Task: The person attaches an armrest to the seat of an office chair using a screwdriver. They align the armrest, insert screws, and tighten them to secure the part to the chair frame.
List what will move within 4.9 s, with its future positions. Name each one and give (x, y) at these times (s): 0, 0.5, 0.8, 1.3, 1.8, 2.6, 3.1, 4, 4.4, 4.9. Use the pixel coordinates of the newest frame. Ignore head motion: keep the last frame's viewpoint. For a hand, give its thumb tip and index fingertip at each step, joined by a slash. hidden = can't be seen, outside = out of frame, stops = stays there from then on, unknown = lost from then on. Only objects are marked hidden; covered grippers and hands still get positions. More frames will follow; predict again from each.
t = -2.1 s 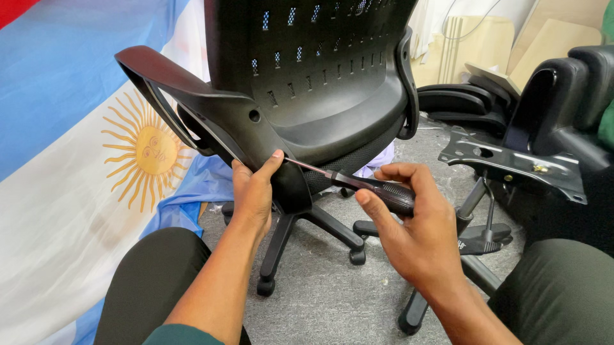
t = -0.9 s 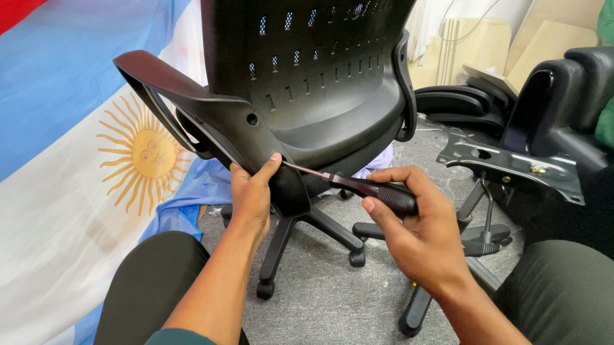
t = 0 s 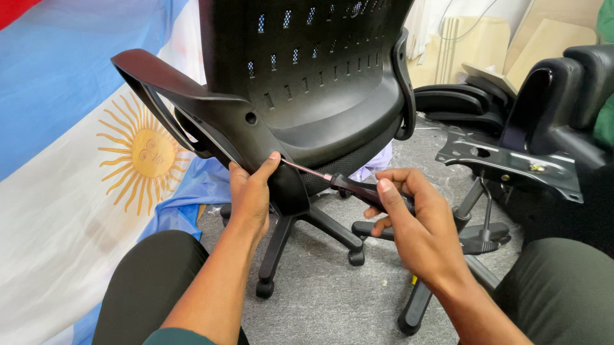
right hand: (379, 185)/(373, 180) (358, 208)/(364, 183) (367, 203)/(373, 180) (359, 216)/(365, 184) (368, 199)/(372, 181) (368, 203)/(374, 181) (373, 193)/(373, 184) (370, 197)/(379, 175) (380, 191)/(381, 177) (366, 202)/(370, 175)

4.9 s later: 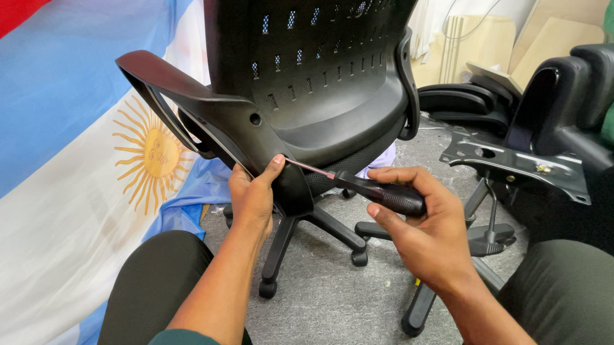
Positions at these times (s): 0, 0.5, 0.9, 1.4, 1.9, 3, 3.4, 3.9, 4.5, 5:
black-handled screwdriver: (363, 187) (363, 185) (362, 185) (360, 185) (360, 190) (361, 195) (362, 193) (363, 192) (369, 192) (376, 193)
left hand: (281, 159)/(269, 150) (280, 158)/(268, 149) (280, 157)/(268, 148) (280, 158)/(266, 148) (281, 157)/(266, 148) (281, 157)/(266, 148) (280, 157)/(265, 149) (279, 156)/(267, 149) (278, 157)/(264, 151) (293, 169)/(287, 159)
right hand: (369, 203)/(373, 176) (383, 190)/(390, 177) (374, 192)/(379, 182) (370, 200)/(381, 178) (361, 213)/(371, 187) (363, 220)/(372, 186) (367, 217)/(373, 192) (368, 214)/(376, 190) (375, 215)/(383, 192) (386, 215)/(393, 191)

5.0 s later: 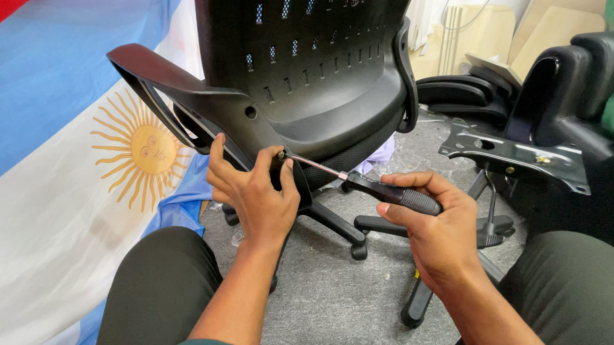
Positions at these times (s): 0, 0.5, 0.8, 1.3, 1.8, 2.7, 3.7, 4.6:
black-handled screwdriver: (373, 188) (376, 188) (378, 192) (416, 200) (436, 193) (586, 138) (513, 133) (431, 149)
black office chair: (305, 115) (306, 114) (306, 114) (306, 114) (306, 114) (306, 114) (312, 109) (287, 111)
small metal screw: (281, 154) (299, 155) (312, 156) (375, 201) (387, 189) hidden hidden hidden
left hand: (289, 164)/(282, 154) (284, 157)/(279, 158) (316, 167)/(313, 166) (370, 205)/(368, 197) (370, 195)/(367, 188) (363, 196)/(352, 184) (339, 184)/(325, 178) (267, 163)/(253, 166)
right hand: (383, 210)/(391, 185) (400, 195)/(387, 197) (388, 209)/(369, 197) (388, 201)/(379, 194) (399, 196)/(395, 194) (564, 156)/(580, 168) (495, 147)/(495, 147) (421, 160)/(418, 156)

